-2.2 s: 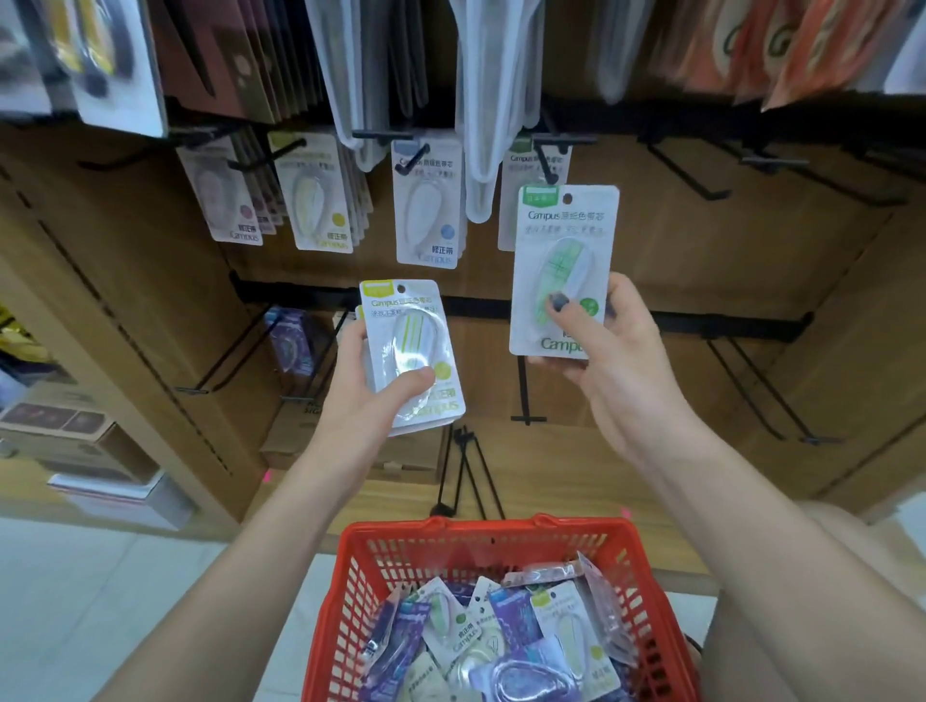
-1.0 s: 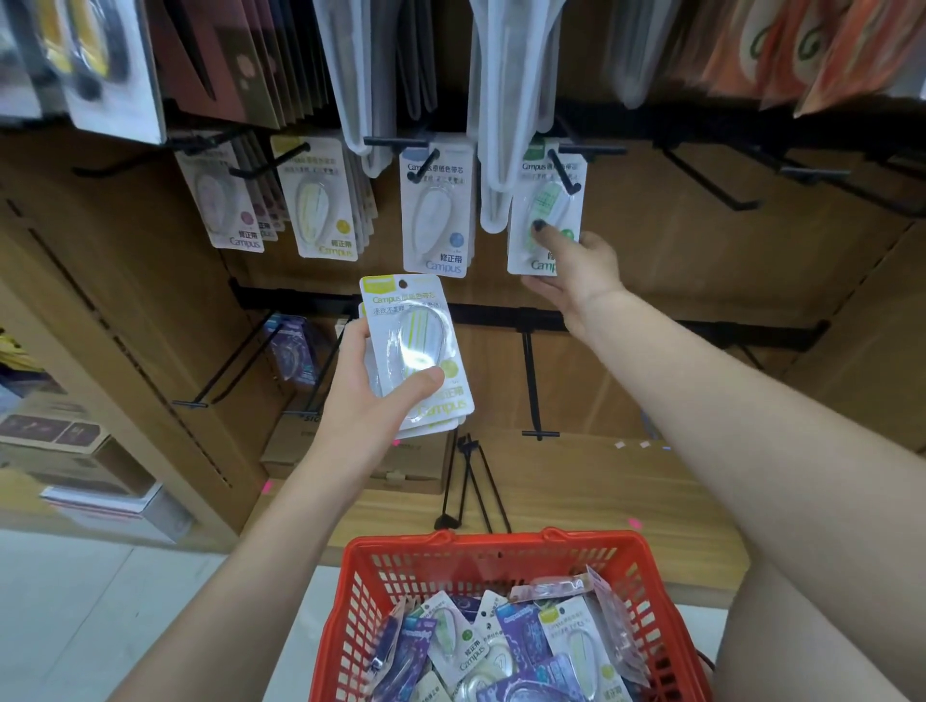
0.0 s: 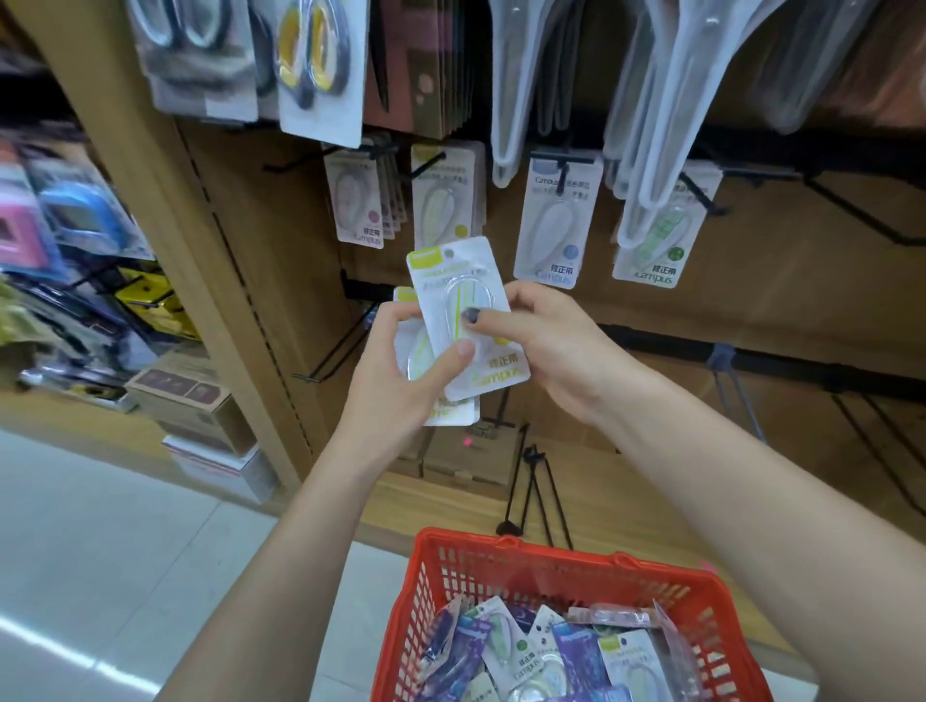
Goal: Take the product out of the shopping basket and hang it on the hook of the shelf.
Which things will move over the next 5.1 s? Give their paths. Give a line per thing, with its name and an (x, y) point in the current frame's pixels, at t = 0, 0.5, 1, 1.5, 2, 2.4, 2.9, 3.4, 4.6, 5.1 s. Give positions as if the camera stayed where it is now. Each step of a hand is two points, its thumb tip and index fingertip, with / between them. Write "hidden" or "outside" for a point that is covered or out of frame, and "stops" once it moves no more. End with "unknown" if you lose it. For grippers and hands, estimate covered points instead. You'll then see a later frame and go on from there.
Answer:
yellow Campus correction tape pack: (467, 317) (414, 243) (415, 233) (443, 209) (443, 206) (443, 206) (443, 206) (443, 206) hidden hidden
yellow Campus correction tape pack: (427, 359) (347, 330) (326, 331) (378, 320) (445, 336) (487, 345) (425, 249) (419, 248) (436, 221) (447, 212)
green Campus correction tape pack: hidden hidden hidden hidden hidden (534, 367) (691, 304) (709, 292) (702, 270) (666, 239)
left hand: (467, 337)/(439, 315) (364, 305)/(343, 289) (354, 313)/(328, 293) (386, 319)/(351, 271) (455, 326)/(434, 311) (476, 342)/(464, 333) (412, 249)/(397, 243) (403, 249)/(388, 246) (426, 228)/(409, 217) (427, 223)/(402, 210)
right hand: (468, 319)/(475, 317) (407, 257)/(416, 245) (403, 239)/(409, 233) (419, 225)/(454, 243) (462, 328)/(463, 343) (529, 357)/(505, 344) (692, 304)/(679, 281) (711, 291)/(702, 278) (712, 263)/(713, 259) (679, 231)/(680, 242)

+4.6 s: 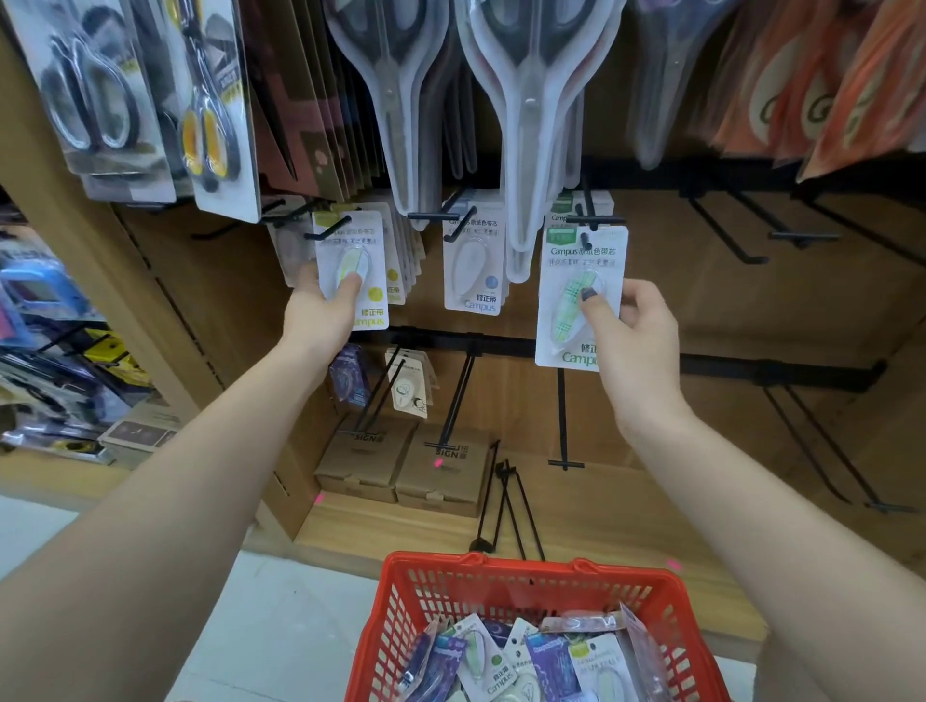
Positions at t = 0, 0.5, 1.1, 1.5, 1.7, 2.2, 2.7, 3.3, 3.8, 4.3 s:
yellow Campus correction tape pack: (352, 271) (368, 259) (366, 266) stops
green Campus correction tape pack: (582, 297) (573, 264) stops
purple Campus correction tape pack: outside outside outside outside outside (545, 676) (557, 692) outside (555, 670) (554, 658)
purple Campus correction tape pack: (553, 666) (553, 666) (553, 666) (553, 666) (553, 666) (553, 666) (553, 666) (553, 666) (568, 699) outside
left hand: (352, 274)/(338, 265) (357, 267)/(337, 256) (474, 560)/(472, 544) outside outside (437, 696)/(443, 665) (438, 685)/(437, 662) outside outside outside
right hand: (596, 288)/(596, 285) (584, 256)/(591, 264) (565, 512)/(565, 504) outside outside/(539, 687) outside/(554, 668) outside/(575, 656) outside/(572, 700) outside/(567, 647) outside/(544, 621)

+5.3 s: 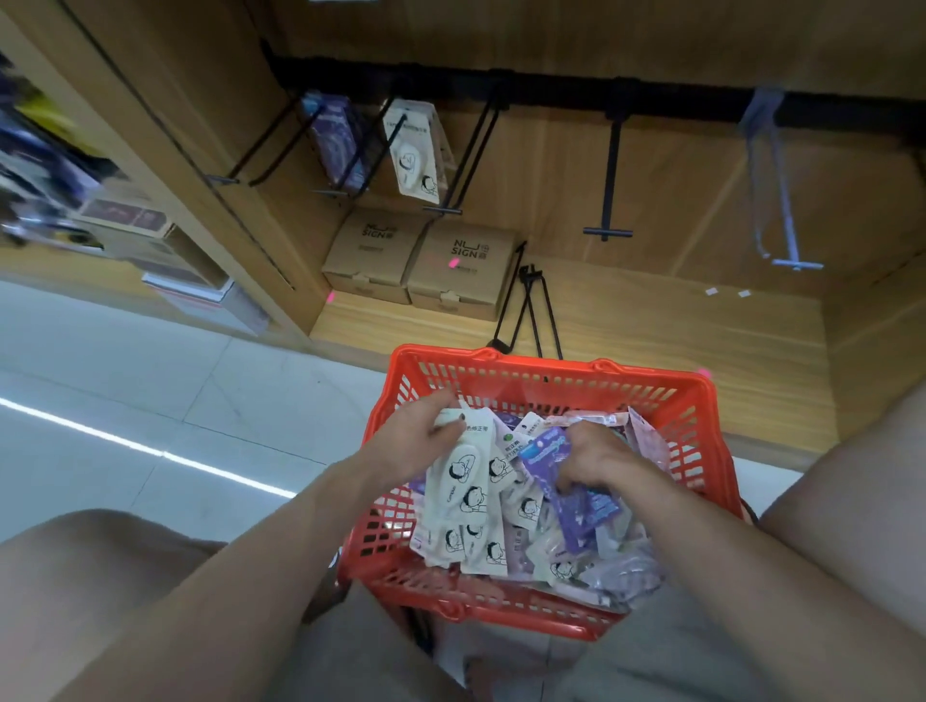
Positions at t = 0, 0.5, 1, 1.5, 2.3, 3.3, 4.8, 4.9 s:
purple Campus correction tape pack: (548, 460) (522, 429) (534, 324) (457, 284) (427, 226) (274, 244) (274, 137) (274, 137)
purple Campus correction tape pack: (579, 511) (542, 471) (469, 386) (410, 375) (344, 338) (165, 273) (203, 243) (203, 247)
white cartoon correction tape pack: (463, 460) (433, 429) (390, 348) (378, 304) (328, 273) (133, 255) (198, 271) (199, 275)
white cartoon correction tape pack: (470, 499) (443, 458) (435, 359) (427, 357) (413, 352) hidden (256, 325) (257, 331)
left hand: (459, 421)/(455, 428) (439, 378)/(436, 384) (386, 285)/(389, 294) (398, 256)/(394, 264) (376, 325)/(365, 272) (205, 267)/(160, 250) (250, 247)/(230, 245) (249, 248)/(236, 249)
right hand: (559, 492)/(565, 457) (533, 457)/(517, 427) (532, 331)/(517, 296) (450, 275)/(442, 255) (415, 216)/(425, 199) (276, 256)/(273, 234) (242, 241)/(253, 249) (239, 243)/(251, 250)

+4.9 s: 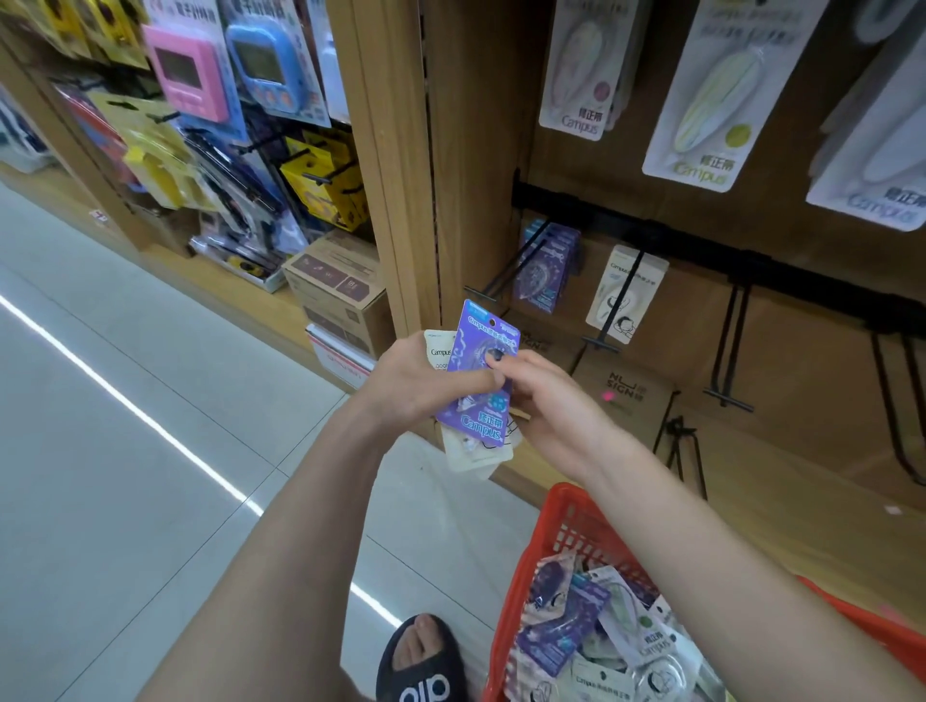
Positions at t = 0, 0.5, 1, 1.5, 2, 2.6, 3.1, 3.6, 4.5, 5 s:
purple Campus correction tape pack: (479, 373) (500, 370) (489, 337) (530, 285) (538, 273) stops
white cartoon correction tape pack: (454, 394) (438, 401) (448, 391) (480, 384) (480, 379) (578, 410) (594, 395) (593, 386) (630, 292) (630, 292)
white cartoon correction tape pack: (480, 460) (431, 432) (436, 424) (465, 418) (459, 412) (501, 411) (533, 407) (533, 399) (549, 382) (577, 390)
left hand: (506, 377)/(476, 365) (411, 344)/(411, 360) (421, 334)/(415, 349) (460, 326)/(454, 323) (463, 323)/(458, 335) (498, 374)/(482, 370) (533, 385)/(529, 346) (542, 385)/(527, 337) (556, 370)/(538, 335) (506, 311)/(497, 315)
right hand: (484, 361)/(485, 368) (498, 371)/(499, 357) (486, 341)/(487, 331) (524, 286)/(530, 301) (509, 344)/(491, 366) (567, 416)/(575, 396) (576, 403)/(585, 380) (576, 393)/(582, 372) (591, 365)/(586, 368) (568, 413)/(577, 387)

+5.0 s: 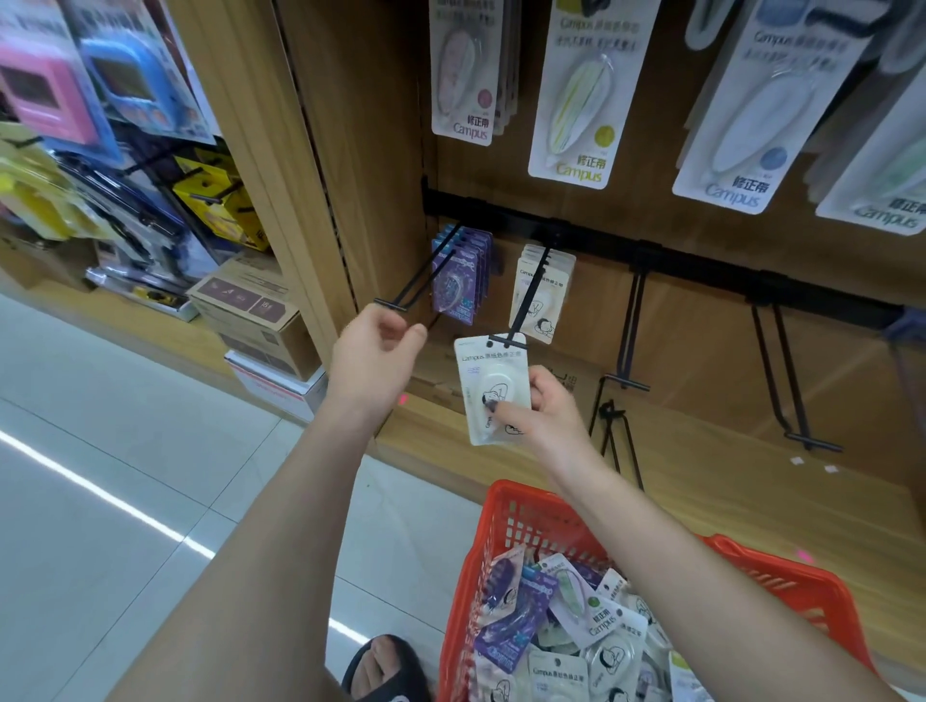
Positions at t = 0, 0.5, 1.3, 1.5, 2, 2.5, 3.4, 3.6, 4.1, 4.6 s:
white cartoon correction tape pack: (495, 389) (499, 387) (504, 383) (519, 342) (535, 300) stops
white cartoon correction tape pack: hidden hidden hidden hidden hidden outside outside outside (508, 698) (537, 701)
left hand: (418, 319)/(411, 323) (327, 285)/(270, 253) (320, 282)/(277, 256) (320, 282)/(279, 256) (319, 283)/(284, 257) (464, 436)/(447, 440) outside/(488, 623) outside/(486, 624) outside/(492, 654) outside/(568, 693)
right hand: (492, 412)/(498, 385) (495, 401)/(497, 373) (499, 392)/(502, 373) (514, 352)/(519, 343) (520, 321)/(543, 345) (608, 488)/(614, 473) outside/(705, 652) outside/(710, 641) outside/(684, 679) outside/(657, 689)

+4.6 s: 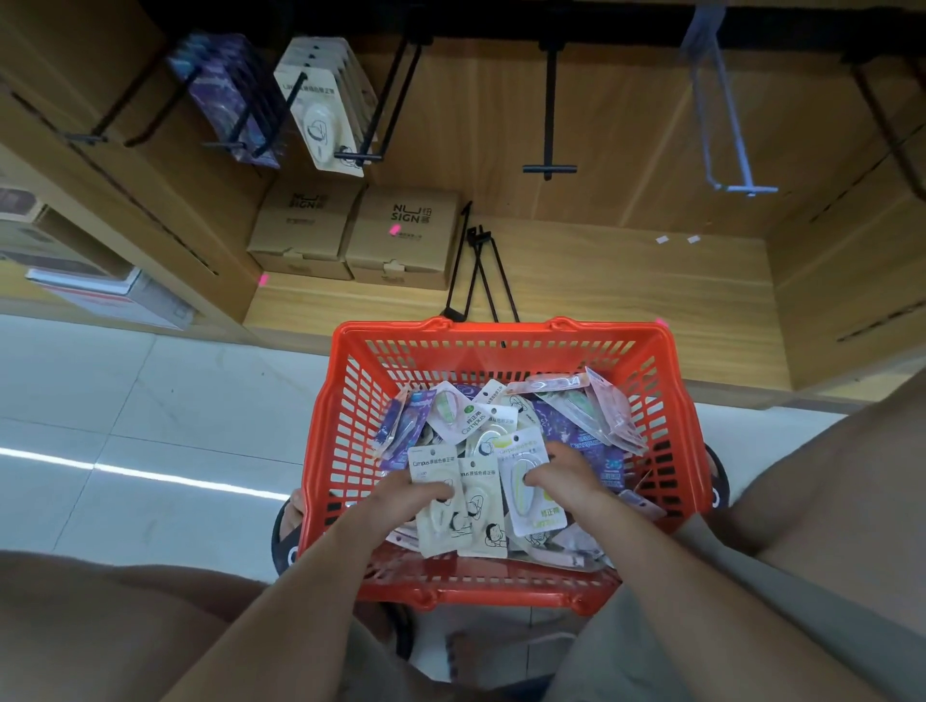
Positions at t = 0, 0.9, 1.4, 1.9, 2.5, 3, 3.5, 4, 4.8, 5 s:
yellow Campus correction tape pack: (530, 482) (501, 458) (512, 460) (492, 390) (454, 306) (373, 294) (336, 296) (317, 291) (265, 284) (257, 281)
white cartoon correction tape pack: (440, 499) (450, 493) (419, 475) (406, 381) (367, 336) (371, 357) (365, 365) (362, 355) (381, 291) (372, 289)
white cartoon correction tape pack: (482, 507) (475, 487) (445, 471) (443, 377) (399, 315) (383, 378) (376, 374) (363, 370) (283, 220) (271, 218)
left hand: (452, 492)/(450, 484) (459, 485)/(458, 467) (421, 470)/(405, 442) (399, 360)/(425, 359) (358, 295)/(359, 281) (316, 232)/(396, 260) (330, 246)/(361, 257) (303, 242)/(349, 256) (266, 238)/(291, 234) (257, 237)/(281, 233)
right hand: (530, 478)/(526, 460) (499, 461)/(497, 448) (515, 459)/(509, 451) (501, 390)/(481, 374) (464, 308)/(457, 291) (382, 278)/(385, 268) (393, 291)/(349, 266) (351, 308)/(359, 288) (381, 294)/(370, 284) (341, 280)/(341, 274)

